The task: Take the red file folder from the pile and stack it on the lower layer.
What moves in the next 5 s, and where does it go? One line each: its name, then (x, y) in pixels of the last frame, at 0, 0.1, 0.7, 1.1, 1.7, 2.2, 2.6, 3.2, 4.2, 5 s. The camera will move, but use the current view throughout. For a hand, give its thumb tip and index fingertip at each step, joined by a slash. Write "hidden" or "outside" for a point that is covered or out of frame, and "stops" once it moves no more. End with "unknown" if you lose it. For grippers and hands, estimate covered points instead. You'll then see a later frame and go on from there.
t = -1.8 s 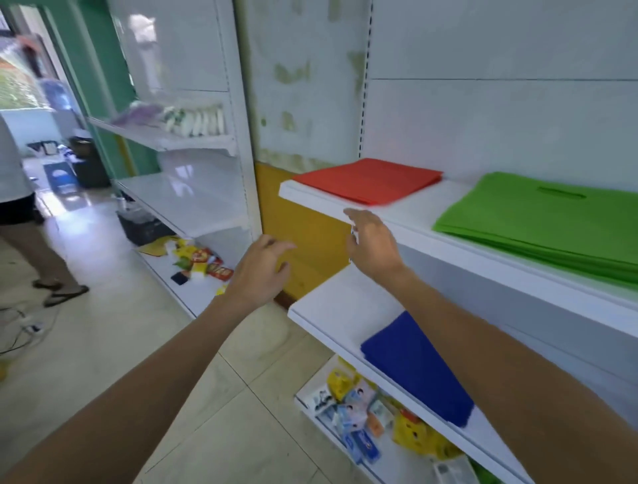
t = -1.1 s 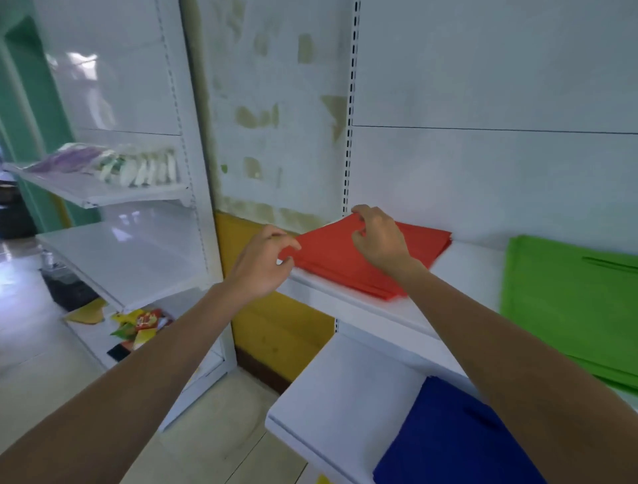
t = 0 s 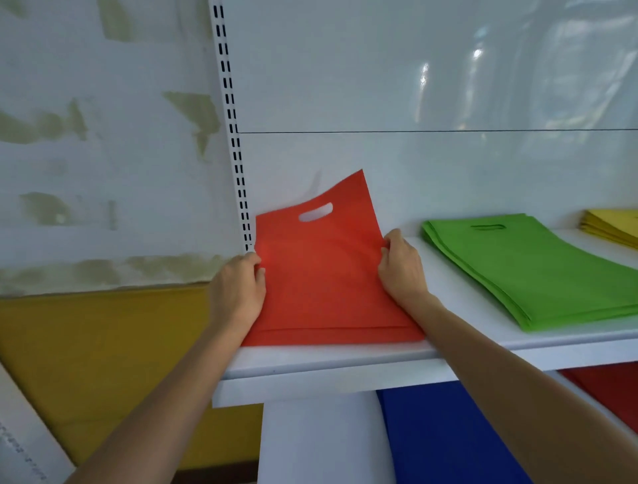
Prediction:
flat red bag with cut-out handle: (321, 264) (328, 260) outside outside outside outside (628, 412) (614, 387) stops
left hand: (259, 263)/(255, 256) (261, 260)/(255, 249) (624, 294)/(622, 267) outside outside outside outside/(626, 410) outside/(614, 464) (333, 420)/(308, 381) (278, 282)/(255, 276)
right hand: (392, 252)/(388, 245) (403, 247)/(397, 229) outside outside outside outside outside (632, 424)/(601, 403) (365, 291)/(333, 256) (398, 252)/(405, 251)

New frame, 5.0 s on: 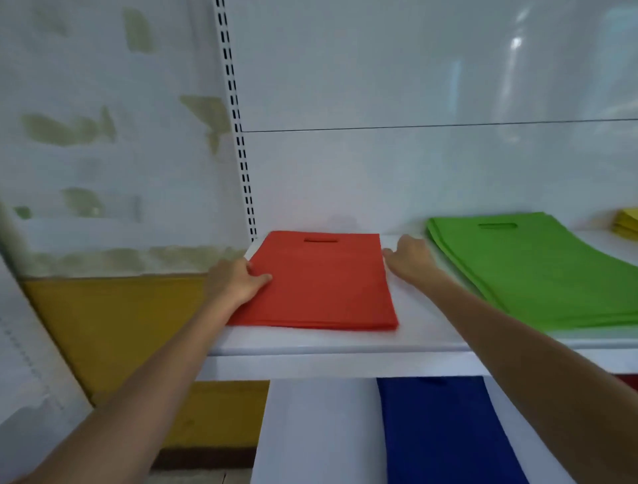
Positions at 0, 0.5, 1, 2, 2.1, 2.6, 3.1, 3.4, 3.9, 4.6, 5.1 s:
flat red bag with cut-out handle: (319, 278) (323, 283) (333, 286) outside outside outside outside outside outside outside outside
left hand: (270, 274)/(251, 267) (245, 262)/(251, 256) (262, 273)/(263, 262) outside outside outside outside outside outside outside outside
right hand: (390, 249)/(400, 249) (388, 267)/(384, 269) (387, 267)/(403, 249) outside outside outside outside outside outside (606, 481)/(554, 438) (422, 376)/(369, 339)

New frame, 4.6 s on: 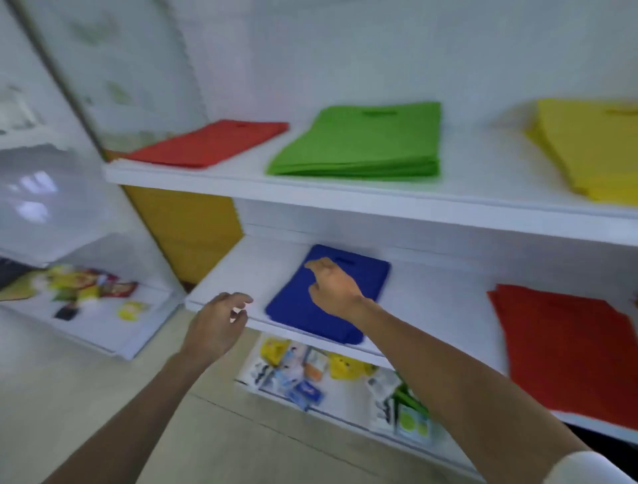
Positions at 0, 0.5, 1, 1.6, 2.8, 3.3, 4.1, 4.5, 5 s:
flat red bag with cut-out handle: (207, 142) (207, 142) (207, 142) (207, 142) (195, 136) (199, 101) outside (549, 478) (591, 365)
left hand: (240, 314)/(250, 303) (63, 211)/(72, 193) (90, 161)/(99, 150) (168, 134)/(163, 142) (165, 128)/(168, 124) (166, 106)/(172, 89) (452, 391)/(476, 388) (480, 393)/(493, 395) (510, 355)/(520, 349)
right hand: (317, 282)/(307, 259) (122, 155)/(99, 133) (145, 117)/(138, 102) (242, 129)/(263, 126) (244, 115)/(251, 117) (255, 59)/(260, 23) outside outside outside

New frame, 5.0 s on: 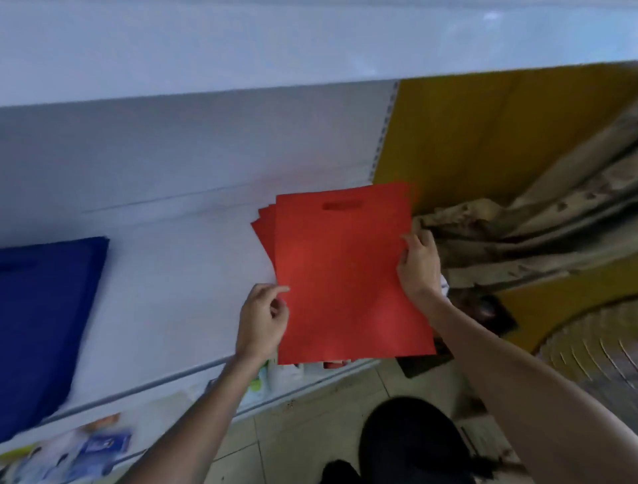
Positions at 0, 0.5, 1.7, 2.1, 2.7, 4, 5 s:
flat red bag with cut-out handle: (349, 273) (333, 258) hidden hidden (323, 234) stops
left hand: (280, 301)/(289, 288) (283, 283)/(273, 266) unknown
right hand: (413, 254)/(406, 234) (359, 250)/(365, 231) unknown

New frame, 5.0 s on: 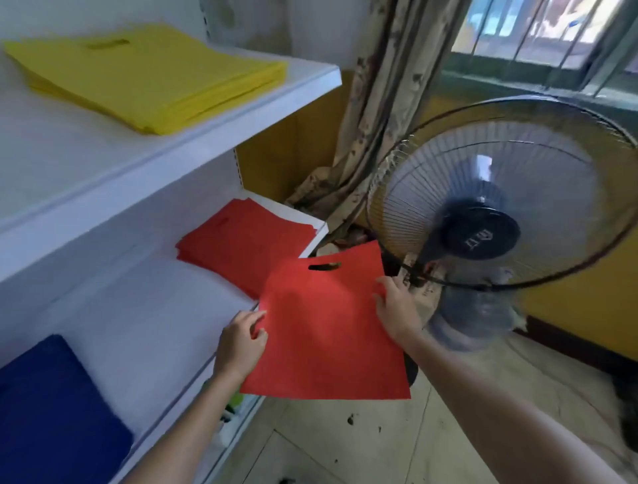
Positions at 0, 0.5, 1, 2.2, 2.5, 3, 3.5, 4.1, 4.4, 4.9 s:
flat red bag with cut-out handle: (327, 326) (281, 264) (253, 240) (162, 276) stops
flat red bag with cut-out handle: hidden hidden hidden hidden hidden hidden outside hidden hidden (34, 181)
left hand: (260, 330)/(264, 311) (243, 293)/(244, 285) (244, 268)/(225, 261) unknown
right hand: (378, 292)/(377, 276) (316, 238)/(311, 230) (273, 229)/(272, 220) unknown

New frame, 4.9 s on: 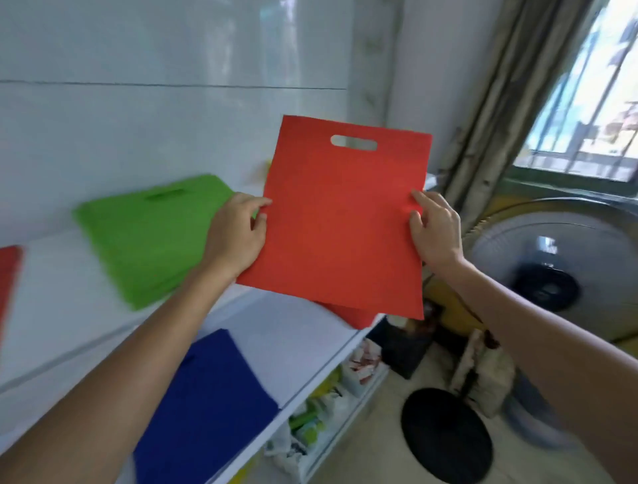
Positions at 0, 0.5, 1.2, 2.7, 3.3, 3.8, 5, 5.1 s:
flat red bag with cut-out handle: (341, 217) (449, 299) (377, 286) hidden hidden (226, 319) stops
flat red bag with cut-out handle: (7, 279) (7, 279) (7, 279) (7, 279) (7, 279) (7, 279) outside outside
left hand: (259, 213)/(268, 199) (387, 293)/(391, 287) (344, 303)/(340, 294) outside unknown
right hand: (417, 213)/(415, 193) (503, 295)/(496, 279) (401, 283)/(395, 270) (154, 424)/(66, 418) outside outside/(22, 250) outside outside

